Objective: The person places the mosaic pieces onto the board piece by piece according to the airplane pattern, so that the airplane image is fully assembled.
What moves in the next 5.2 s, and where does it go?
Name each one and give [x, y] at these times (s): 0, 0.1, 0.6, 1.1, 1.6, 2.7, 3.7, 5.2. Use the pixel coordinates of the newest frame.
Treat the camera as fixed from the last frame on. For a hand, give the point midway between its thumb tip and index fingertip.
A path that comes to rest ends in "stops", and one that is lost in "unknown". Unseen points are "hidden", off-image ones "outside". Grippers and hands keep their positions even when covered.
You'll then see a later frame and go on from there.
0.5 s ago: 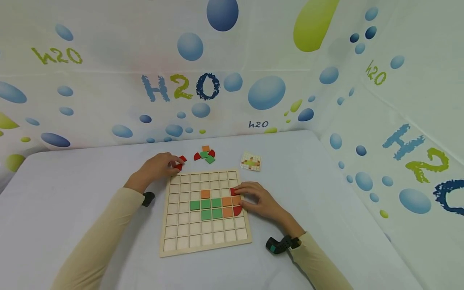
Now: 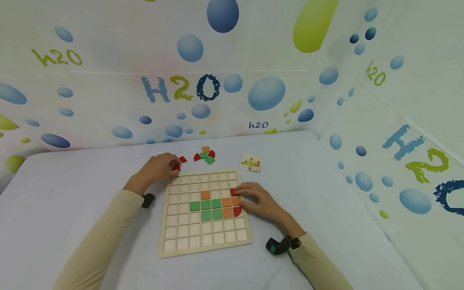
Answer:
red quarter-circle tile: [177, 168] [177, 168] [180, 171] [185, 175] [192, 179] [206, 187] [207, 187] [208, 190]
left hand: [173, 169] [174, 169] [176, 173] [182, 177] [189, 180] [201, 188] [201, 185] [195, 159]

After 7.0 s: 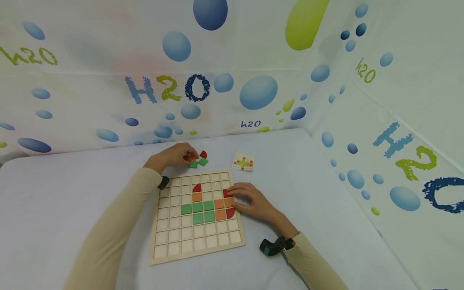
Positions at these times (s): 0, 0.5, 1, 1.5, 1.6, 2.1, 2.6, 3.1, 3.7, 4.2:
orange square tile: [192, 157] [190, 159] [190, 159] [190, 160] [191, 161] [193, 166] [195, 174] [196, 182] [198, 195] [196, 201]
left hand: [188, 161] [186, 161] [187, 160] [187, 161] [188, 162] [191, 168] [193, 176] [194, 183] [195, 196] [193, 203]

